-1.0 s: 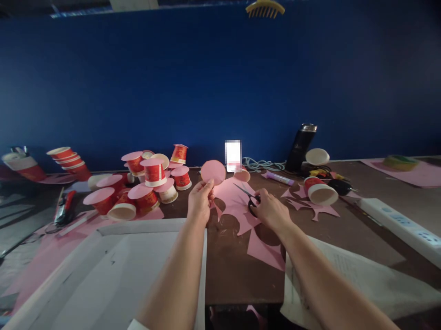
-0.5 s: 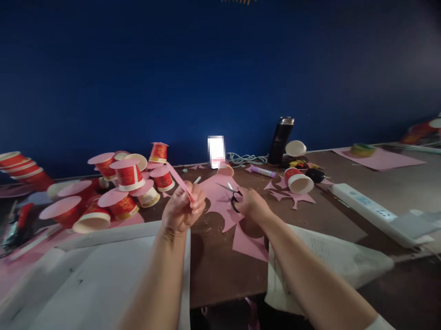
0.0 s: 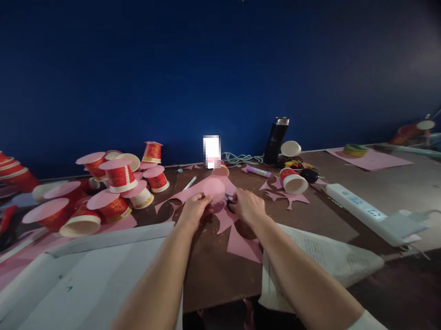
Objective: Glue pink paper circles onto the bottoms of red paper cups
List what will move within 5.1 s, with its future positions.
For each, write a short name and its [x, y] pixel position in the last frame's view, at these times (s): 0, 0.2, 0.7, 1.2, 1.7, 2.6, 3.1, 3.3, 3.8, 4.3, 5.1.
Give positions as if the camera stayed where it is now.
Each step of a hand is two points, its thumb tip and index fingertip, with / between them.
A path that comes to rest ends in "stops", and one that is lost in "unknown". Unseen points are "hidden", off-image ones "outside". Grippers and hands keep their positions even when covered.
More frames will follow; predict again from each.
pink paper circle: [214, 190] [218, 194] [217, 191] [216, 193] [218, 197] [215, 198] [213, 198] [212, 200] [214, 207] [223, 214] [225, 213]
purple glue stick: [256, 171] [256, 171] [256, 171] [256, 171] [256, 171] [252, 169] [238, 169] [230, 185] [230, 203] [237, 192] [222, 202]
purple glue stick cap: [267, 174] [267, 174] [267, 174] [267, 174] [267, 174] [253, 180] [240, 186] [234, 202] hidden hidden [232, 206]
left hand: [217, 196]/[213, 199] [218, 200]/[215, 203] [217, 199]/[215, 203] [216, 200]/[214, 205] [215, 205]/[216, 209] unknown
right hand: [232, 205]/[236, 200] [230, 207]/[234, 202] [232, 204]/[232, 201] [231, 207]/[231, 208] [236, 188]/[235, 192] [254, 176]/[256, 170] [236, 172]/[235, 173] [231, 189]/[230, 187] [231, 207]/[233, 201] [237, 198]/[238, 192] [224, 200]/[220, 208]

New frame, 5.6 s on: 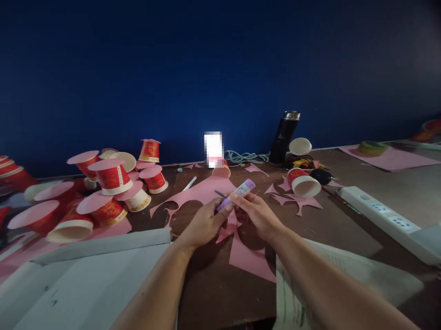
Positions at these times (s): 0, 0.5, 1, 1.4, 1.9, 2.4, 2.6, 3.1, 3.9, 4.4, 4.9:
purple glue stick: [240, 192] [241, 190] [270, 178] [248, 188] [246, 198] [241, 203] [240, 201] [239, 200] [229, 209] [227, 212] [228, 216]
purple glue stick cap: [224, 205] [233, 209] [239, 222] [185, 187] [205, 169] stops
left hand: [231, 204]/[228, 216] [243, 210]/[238, 233] [245, 215]/[238, 236] [193, 189]/[186, 187] [218, 212]/[220, 212] [219, 224]/[215, 230] [220, 223]/[216, 231] [227, 219]/[217, 227] [218, 216]/[220, 222] stops
right hand: [232, 195]/[232, 202] [237, 187]/[237, 202] [263, 173]/[257, 185] [244, 184]/[242, 196] [241, 194]/[240, 204] [236, 198]/[235, 210] [236, 196]/[235, 206] [235, 194]/[233, 204] [221, 222]/[223, 220] [222, 225]/[225, 222] [224, 229]/[232, 228]

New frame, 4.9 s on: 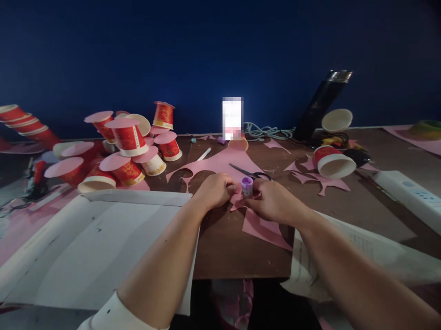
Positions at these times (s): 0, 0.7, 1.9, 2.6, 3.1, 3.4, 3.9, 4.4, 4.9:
purple glue stick: [247, 187] [246, 184] [247, 186] [272, 161] [270, 162] [267, 162] [258, 169] [257, 170] [271, 160]
purple glue stick cap: [221, 140] [221, 140] [221, 140] [221, 140] [221, 140] [220, 140] [217, 139] [215, 138] [226, 153]
left hand: [235, 187]/[234, 195] [236, 187]/[233, 195] [235, 187]/[234, 195] [242, 183]/[234, 195] [225, 166]/[226, 172] [222, 141]/[222, 145] [222, 138]/[223, 141] [216, 137]/[215, 132] [231, 158]/[228, 154]
right hand: [241, 199]/[248, 199] [239, 195]/[243, 192] [242, 197]/[243, 194] [263, 162]/[261, 165] [263, 158]/[263, 166] [259, 160]/[260, 165] [247, 177]/[257, 177] [247, 179]/[255, 177] [261, 163]/[263, 161]

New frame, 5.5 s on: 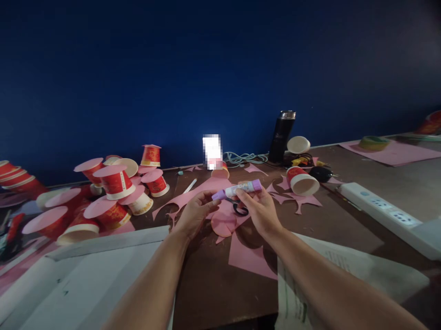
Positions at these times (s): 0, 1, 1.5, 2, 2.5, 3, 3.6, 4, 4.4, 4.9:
pink paper circle: [223, 223] [223, 223] [223, 223] [223, 223] [223, 223] [222, 222] [220, 193] stops
purple glue stick: [243, 188] [239, 190] [237, 192] [235, 180] [233, 170] stops
purple glue stick cap: [218, 195] [217, 197] [214, 199] [217, 187] [219, 175] stops
left hand: [220, 201]/[219, 193] [221, 202]/[219, 193] [222, 201]/[220, 195] [211, 210]/[209, 212] [211, 214]/[208, 211] [211, 206]/[207, 207] [220, 198]/[217, 205] [219, 198]/[219, 203] [220, 200]/[219, 204] [217, 201]/[217, 206]

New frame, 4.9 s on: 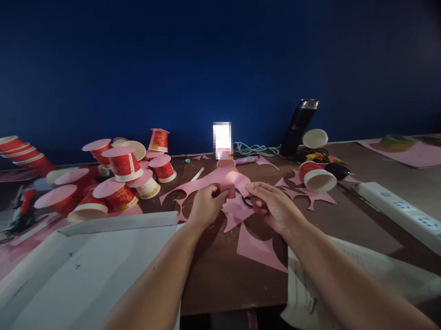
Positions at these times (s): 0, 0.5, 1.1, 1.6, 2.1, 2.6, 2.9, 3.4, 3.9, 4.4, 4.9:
left hand: [229, 191]/[228, 196] [233, 191]/[231, 197] [235, 192]/[232, 196] [234, 190]/[231, 198] [234, 189]/[231, 198] [233, 190]/[232, 194] [234, 190]/[233, 195] [237, 195]/[232, 193] [235, 193]/[232, 191] [235, 189]/[233, 191] [241, 194]/[238, 191]
right hand: [247, 187]/[252, 192] [247, 188]/[251, 192] [246, 189]/[249, 192] [242, 193]/[245, 196] [239, 194]/[242, 199] [240, 194]/[241, 198] [239, 195]/[241, 198] [238, 194]/[240, 198] [235, 195]/[236, 202] [231, 198]/[230, 200] [234, 197]/[237, 203]

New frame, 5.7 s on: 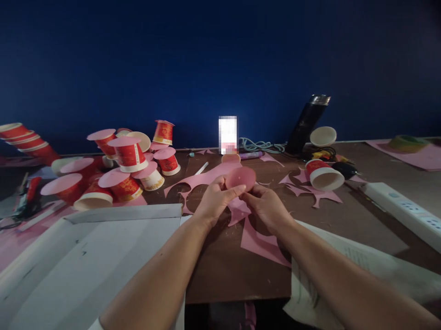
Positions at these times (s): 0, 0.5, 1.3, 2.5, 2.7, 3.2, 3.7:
pink paper circle: [240, 180] [235, 177] [242, 179] [235, 178] [230, 178] [201, 166] [205, 171]
left hand: [243, 186]/[240, 184] [227, 186]/[229, 180] [217, 172]/[218, 170] [231, 177]/[225, 183] [229, 177]/[222, 183] [203, 167]/[196, 172] [205, 173]/[199, 176]
right hand: [239, 192]/[240, 196] [240, 193]/[239, 189] [252, 186]/[255, 187] [251, 186]/[252, 179] [275, 176]/[290, 162] [279, 174]/[284, 160] [233, 162]/[233, 157]

